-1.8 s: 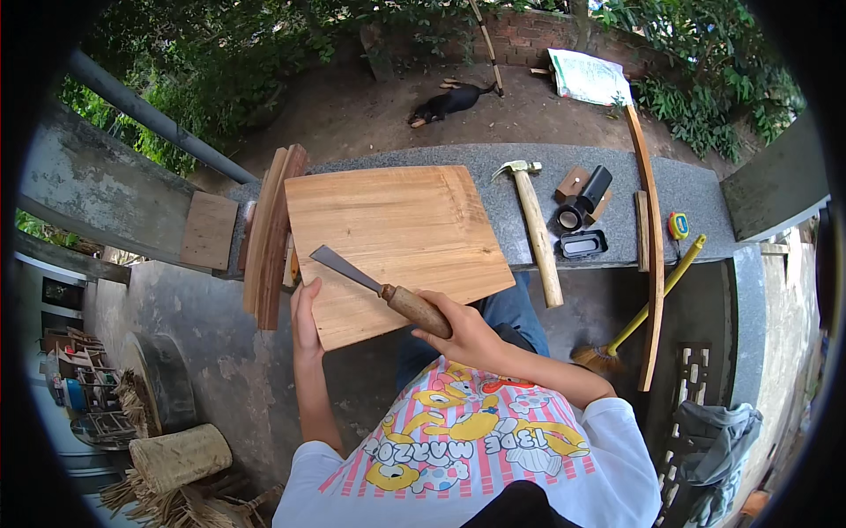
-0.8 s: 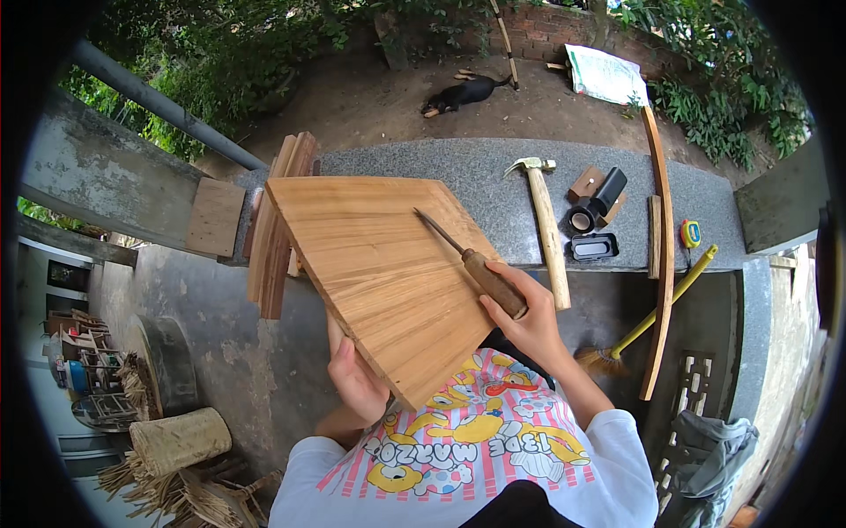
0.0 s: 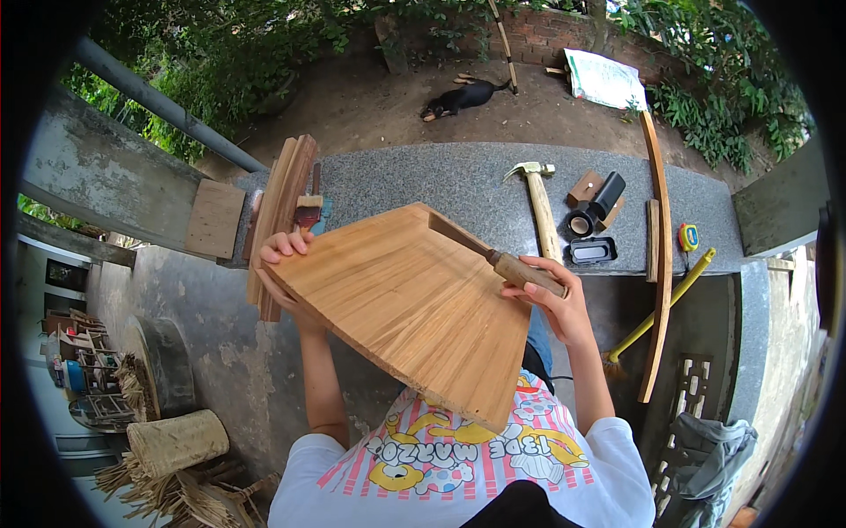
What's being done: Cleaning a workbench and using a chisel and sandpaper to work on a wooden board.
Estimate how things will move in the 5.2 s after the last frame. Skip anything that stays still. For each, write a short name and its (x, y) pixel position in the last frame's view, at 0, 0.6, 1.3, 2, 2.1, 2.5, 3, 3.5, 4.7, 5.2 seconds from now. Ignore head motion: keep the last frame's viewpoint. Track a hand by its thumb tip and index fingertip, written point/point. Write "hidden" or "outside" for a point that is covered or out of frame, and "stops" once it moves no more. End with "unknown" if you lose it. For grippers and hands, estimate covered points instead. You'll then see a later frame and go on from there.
wide wooden board: (420, 304) (449, 327) (442, 343) (440, 337) (442, 336) (443, 336) (445, 338) (443, 337) (431, 317) (425, 273)
wooden-handled chisel: (497, 260) (505, 260) (451, 287) (447, 283) (449, 283) (452, 289) (435, 281) (437, 295) (549, 251) (556, 256)
left hand: (279, 267)/(277, 252) (414, 409)/(320, 375) (435, 447)/(369, 416) (435, 447)/(370, 422) (435, 449)/(370, 421) (437, 448)/(371, 422) (434, 454)/(370, 422) (437, 452)/(374, 423) (362, 397)/(330, 382) (386, 363)/(347, 342)
right hand: (525, 287)/(519, 261) (539, 284)/(538, 255) (487, 315)/(463, 284) (483, 313)/(458, 284) (483, 314)/(459, 285) (482, 318)/(459, 288) (469, 312)/(443, 283) (469, 326)/(441, 294) (587, 297)/(592, 252) (587, 293)/(594, 259)

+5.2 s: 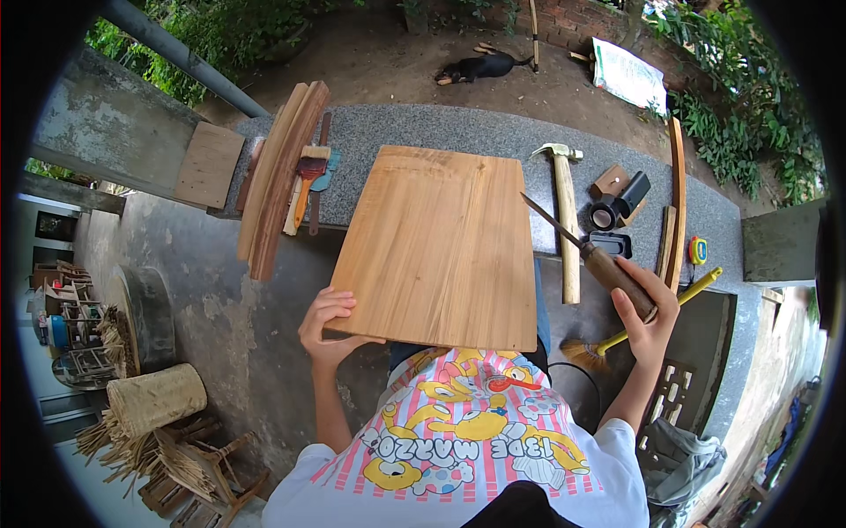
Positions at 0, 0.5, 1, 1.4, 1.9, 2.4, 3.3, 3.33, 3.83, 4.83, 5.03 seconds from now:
wide wooden board: (440, 244) (446, 218) (452, 212) (452, 211) (436, 188) (350, 168) (401, 218) (403, 221) (429, 213) (437, 208) (437, 208)
wooden-handled chisel: (587, 249) (547, 251) (531, 248) (532, 250) (608, 223) (588, 232) (551, 243) (549, 243) (529, 247) (481, 205) (481, 197)
left hand: (387, 339)/(347, 313) (411, 313)/(391, 304) (448, 310)/(436, 268) (449, 295)/(464, 268) (410, 273)/(420, 245) (307, 249)/(310, 235) (371, 291)/(365, 274) (375, 292)/(369, 276) (429, 303)/(434, 302) (434, 192)/(409, 169) unknown
right hand: (613, 294)/(624, 260) (566, 291)/(569, 261) (546, 287)/(542, 261) (547, 288)/(550, 254) (606, 281)/(623, 247) (592, 284)/(605, 249) (560, 290)/(569, 256) (558, 290)/(568, 256) (544, 290)/(546, 253) (495, 242)/(488, 204) (487, 228)/(486, 196)

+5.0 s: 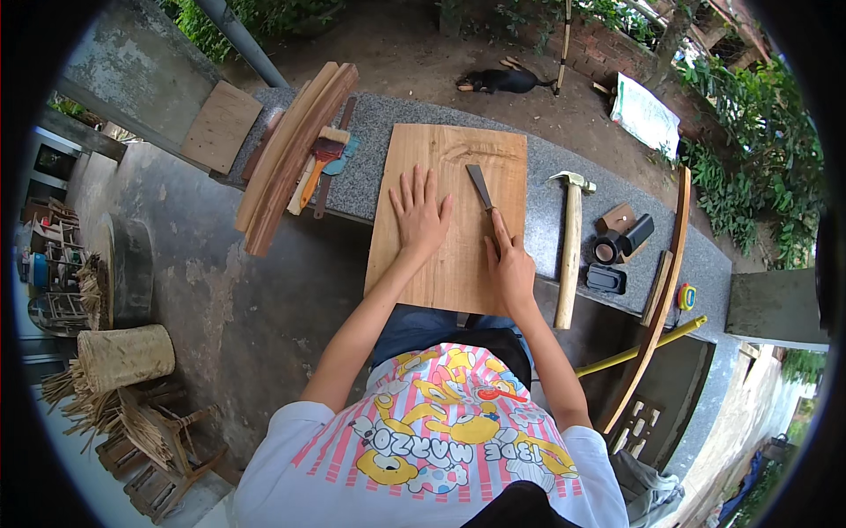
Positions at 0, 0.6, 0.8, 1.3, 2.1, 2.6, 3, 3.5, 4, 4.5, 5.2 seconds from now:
right hand: (492, 242)/(497, 211) (493, 240)/(498, 210) (494, 243)/(499, 213) (491, 237)/(495, 206) (490, 240)/(493, 209) (491, 236)/(493, 205) (493, 243)/(497, 215) (490, 234)/(494, 205) (487, 233)/(492, 203) (491, 246)/(496, 216) (500, 255)/(512, 224)

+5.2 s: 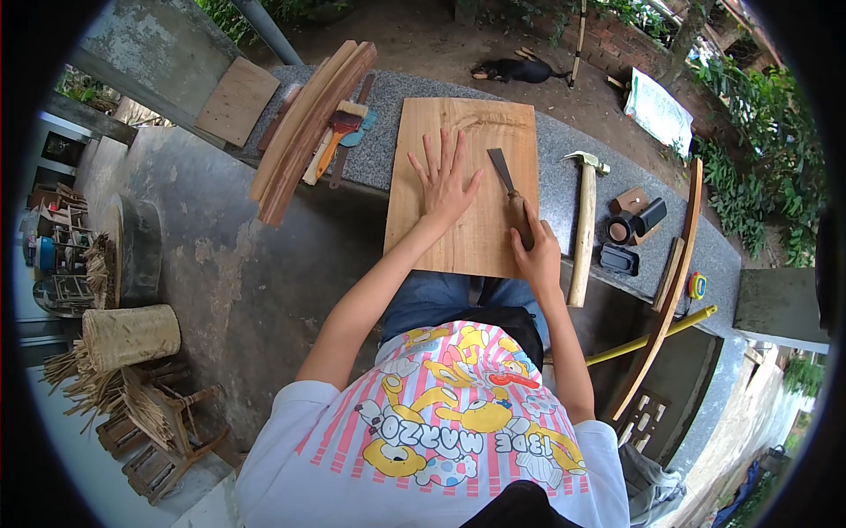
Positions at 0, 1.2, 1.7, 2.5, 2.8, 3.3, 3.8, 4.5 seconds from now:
wooden-handled chisel: (513, 194) (497, 193) (505, 196) (568, 237) (577, 252) (574, 242) (540, 219) (545, 219)
left hand: (481, 175)/(459, 134) (373, 240)/(373, 239) (380, 221)/(392, 231) (393, 221)/(399, 234) (445, 259)/(425, 223) (400, 202)/(402, 180) (305, 235)/(310, 215) (419, 341)/(427, 324)
right hand: (515, 231)/(528, 201) (491, 240)/(507, 199) (497, 240)/(512, 204) (578, 271)/(584, 249) (590, 279)/(596, 261) (583, 271)/(591, 255) (534, 254)/(553, 240) (518, 356)/(533, 338)

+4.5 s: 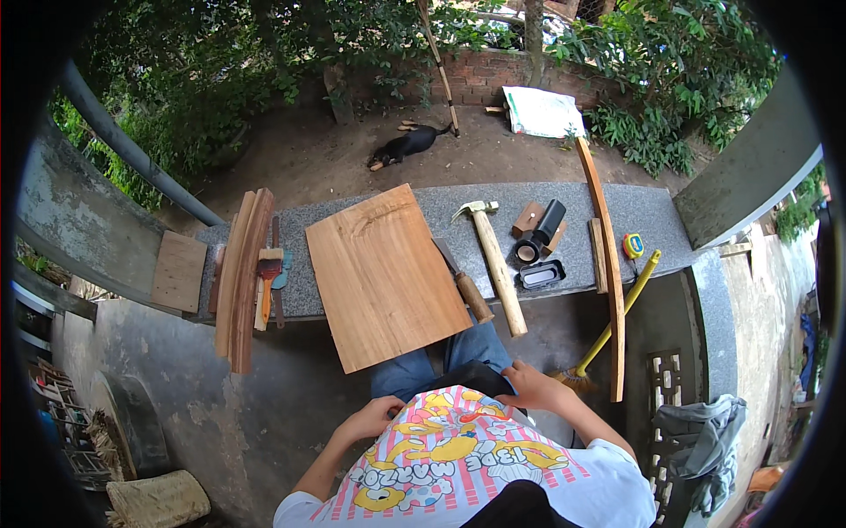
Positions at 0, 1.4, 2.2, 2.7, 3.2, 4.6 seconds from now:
wide wooden board: (385, 277) (385, 277) (385, 277) (385, 277) (385, 277) (338, 256)
left hand: (405, 424)/(407, 407) (422, 424)/(422, 417) (423, 419)/(427, 403) (473, 414)/(480, 405) (468, 387)/(471, 365) (316, 265)/(310, 245)
right hand: (495, 398)/(502, 377) (504, 392)/(509, 388) (504, 395)/(500, 375) (548, 438)/(542, 405) (560, 397)/(566, 371) (480, 304)/(475, 276)

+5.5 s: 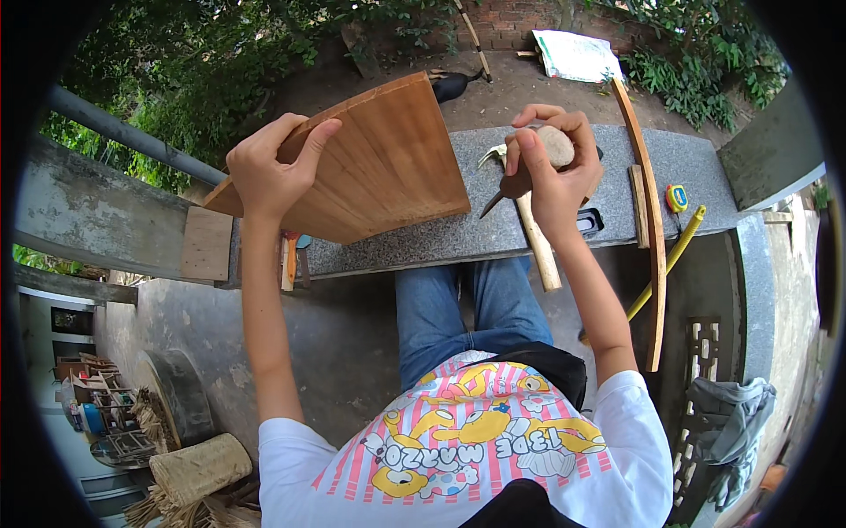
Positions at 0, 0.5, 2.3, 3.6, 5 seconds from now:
wooden-handled chisel: (518, 181) (478, 160) (485, 185) (480, 189) (483, 193)
left hand: (331, 121)/(309, 125) (337, 104)/(305, 148) (302, 97)/(305, 139) (298, 89)/(297, 136) (299, 87)/(301, 132)
right hand: (513, 132)/(540, 134) (444, 114)/(476, 107) (470, 155)/(482, 152) (467, 157)/(479, 155) (475, 159)/(485, 157)

